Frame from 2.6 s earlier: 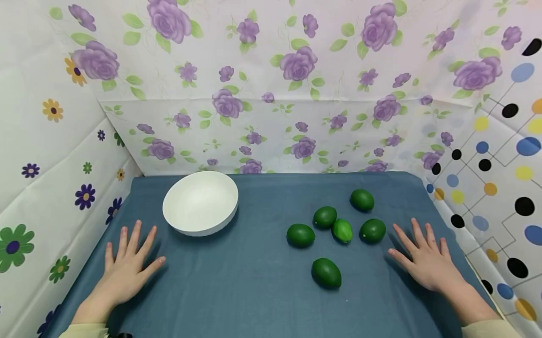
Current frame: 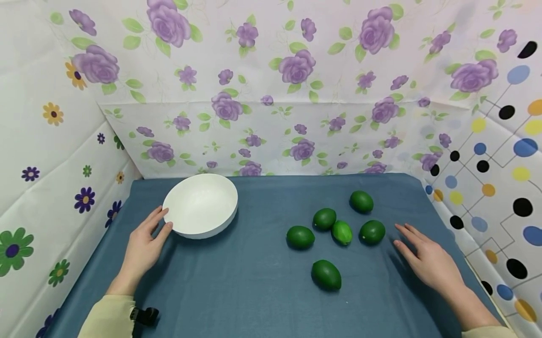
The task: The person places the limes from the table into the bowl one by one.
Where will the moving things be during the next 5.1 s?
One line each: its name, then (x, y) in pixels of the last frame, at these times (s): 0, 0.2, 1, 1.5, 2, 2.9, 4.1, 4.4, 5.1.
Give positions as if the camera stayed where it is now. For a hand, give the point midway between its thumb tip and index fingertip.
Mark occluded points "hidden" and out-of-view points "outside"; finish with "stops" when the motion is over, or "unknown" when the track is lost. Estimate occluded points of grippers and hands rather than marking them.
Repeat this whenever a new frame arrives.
white bowl: (200, 206) (200, 206) (201, 206) (201, 207) (202, 210) (224, 217) stops
left hand: (171, 214) (175, 219) (186, 233) (186, 235) (194, 239) (210, 246) stops

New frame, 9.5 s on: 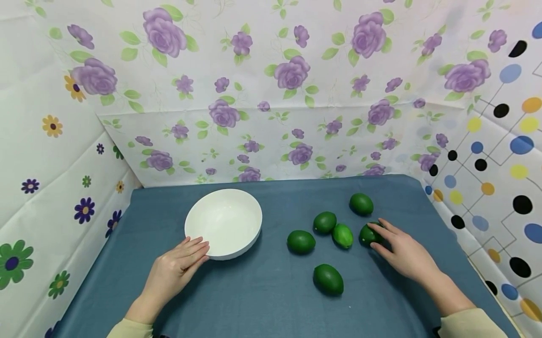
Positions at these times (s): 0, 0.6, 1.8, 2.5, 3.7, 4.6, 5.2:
dark green lime: (372, 236) (373, 236) hidden (373, 236) (373, 236) (368, 228) (357, 225)

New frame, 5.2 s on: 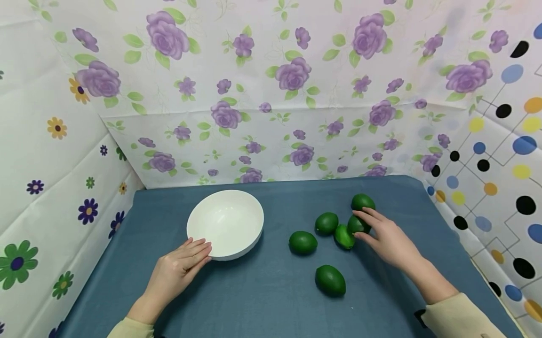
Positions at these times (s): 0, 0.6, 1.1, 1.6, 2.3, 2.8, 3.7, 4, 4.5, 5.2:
dark green lime: (359, 225) (342, 222) (330, 221) (323, 219) (314, 220) (314, 219) (311, 216) (304, 214) (288, 212) (270, 212)
right hand: (348, 222) (332, 219) (321, 217) (312, 214) (303, 216) (303, 216) (300, 214) (293, 212) (278, 211) (260, 211)

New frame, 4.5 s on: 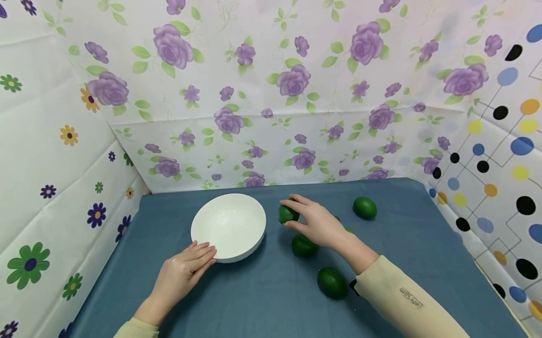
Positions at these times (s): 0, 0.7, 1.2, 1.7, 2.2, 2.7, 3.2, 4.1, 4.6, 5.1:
dark green lime: (290, 214) (272, 214) (255, 213) (236, 217) (228, 227) (224, 230) (221, 230) (218, 227) stops
right hand: (279, 213) (262, 213) (246, 212) (228, 216) (220, 227) (214, 228) (212, 230) (209, 224) stops

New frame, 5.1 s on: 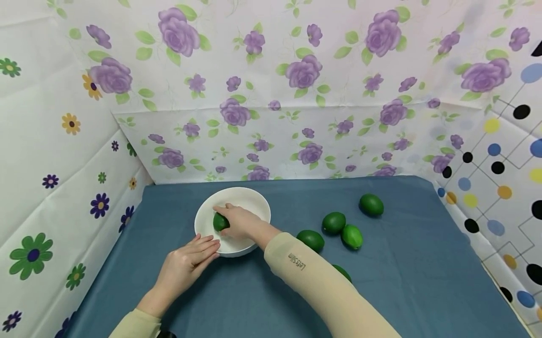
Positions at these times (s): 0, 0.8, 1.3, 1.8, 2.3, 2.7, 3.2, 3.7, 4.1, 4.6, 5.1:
right hand: (215, 219) (221, 219) (248, 224) (289, 231) (310, 240) (321, 248) (326, 257) (325, 263) (326, 272) (327, 277) (328, 279)

